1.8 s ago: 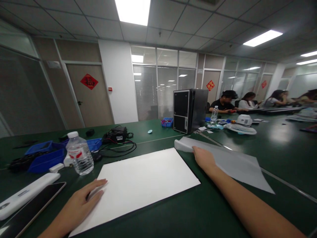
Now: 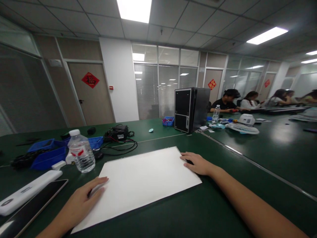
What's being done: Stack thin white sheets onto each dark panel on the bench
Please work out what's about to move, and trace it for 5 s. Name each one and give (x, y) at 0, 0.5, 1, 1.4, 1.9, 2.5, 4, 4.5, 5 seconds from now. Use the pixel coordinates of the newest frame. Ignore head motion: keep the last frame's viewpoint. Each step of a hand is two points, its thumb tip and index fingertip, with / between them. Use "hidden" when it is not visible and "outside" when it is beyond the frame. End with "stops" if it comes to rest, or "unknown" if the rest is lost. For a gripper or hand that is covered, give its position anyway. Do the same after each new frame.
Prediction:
dark flat panel: hidden hidden hidden hidden (145, 182) (145, 174) (214, 152) (215, 156) (165, 192)
opaque white sheet: (142, 181) (142, 181) (142, 181) (143, 180) (143, 174) (146, 164) hidden (211, 143) (235, 157)
translucent film sheet: (144, 180) (142, 182) (142, 182) (143, 180) (143, 174) (146, 164) hidden (210, 143) (236, 156)
left hand: (104, 187)/(107, 179) (103, 187)/(106, 180) (104, 187)/(104, 177) (104, 188)/(104, 176) stops
right hand: (185, 164)/(180, 158) (184, 165)/(179, 158) (183, 165)/(180, 158) (185, 153)/(180, 149) (185, 150)/(182, 143) (192, 146)/(189, 145) (242, 154)/(242, 148) (241, 167)/(233, 157) (197, 209)/(189, 198)

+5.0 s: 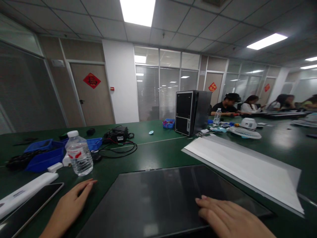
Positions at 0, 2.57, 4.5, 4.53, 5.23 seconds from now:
dark flat panel: (166, 200) (146, 190) stops
translucent film sheet: (243, 163) (243, 163) (239, 167) (233, 165) (187, 172)
translucent film sheet: hidden (173, 180) (147, 196) stops
left hand: (90, 183)/(95, 183) (94, 190)/(96, 185) (97, 192)/(98, 184) (98, 192)/(99, 184) (100, 194)/(99, 186)
right hand: (204, 225)/(194, 211) (188, 170)/(180, 171) (203, 156)/(203, 158) (202, 156)/(202, 158) (190, 166)/(190, 164)

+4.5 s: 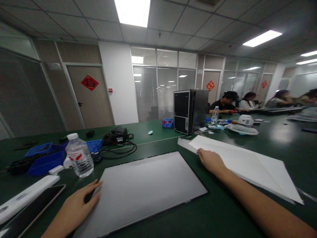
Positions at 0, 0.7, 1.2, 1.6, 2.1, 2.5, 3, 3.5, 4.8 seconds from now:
opaque white sheet: (241, 163) (241, 163) (241, 163) (241, 163) (241, 163) (241, 163) (242, 163) (219, 156) (154, 181)
translucent film sheet: (228, 161) (184, 169) (165, 175) (153, 180) (148, 182) (145, 186) stops
right hand: (199, 153)/(199, 155) (187, 163)/(187, 162) (186, 164)/(184, 163) (185, 171)/(180, 166) (184, 176)/(178, 170) (184, 172)/(179, 165) (202, 158)/(206, 157) (192, 158)/(192, 158) (189, 166)/(185, 161)

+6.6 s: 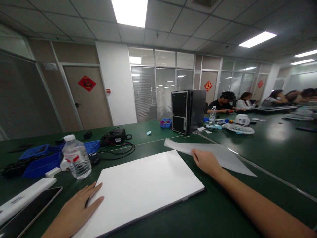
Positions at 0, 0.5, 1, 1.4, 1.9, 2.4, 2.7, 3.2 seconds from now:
translucent film sheet: (213, 155) (181, 165) (156, 178) (154, 178) (149, 181) (144, 183) stops
right hand: (193, 154)/(193, 156) (188, 159)/(188, 156) (183, 166)/(181, 163) (187, 161)/(187, 164) (187, 163)/(185, 163) (185, 169)/(181, 165) stops

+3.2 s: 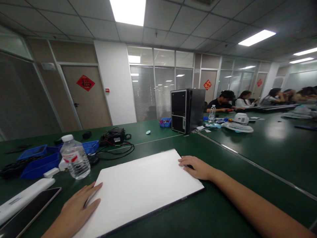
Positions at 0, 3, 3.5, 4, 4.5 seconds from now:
dark flat panel: hidden (150, 188) (151, 187) (146, 181) (144, 185)
opaque white sheet: (142, 186) (147, 180) (148, 180) (144, 171) (141, 174)
translucent film sheet: (142, 185) (147, 180) (148, 179) (144, 171) (141, 174)
left hand: (97, 198)/(99, 185) (86, 196)/(96, 185) (91, 196)/(99, 183) (92, 198)/(99, 184) (94, 196)/(102, 182)

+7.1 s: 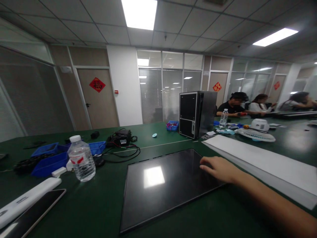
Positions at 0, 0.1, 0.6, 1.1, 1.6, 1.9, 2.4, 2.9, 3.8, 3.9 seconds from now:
dark flat panel: (168, 183) (159, 183) stops
opaque white sheet: (260, 163) (260, 163) (260, 163) (260, 163) (260, 163) (260, 163) (260, 163) (260, 163) (249, 162) (247, 163)
translucent film sheet: (258, 169) (258, 169) (249, 161) (229, 167) (187, 170) (175, 175) (158, 184) stops
right hand: (204, 170)/(202, 167) (209, 155)/(209, 152) (221, 154)/(223, 149) (206, 160)/(206, 160) (180, 181)/(176, 178) (184, 177)/(180, 173) (189, 166)/(187, 162) (203, 163)/(200, 155) (216, 158)/(219, 157) (217, 159)/(219, 159)

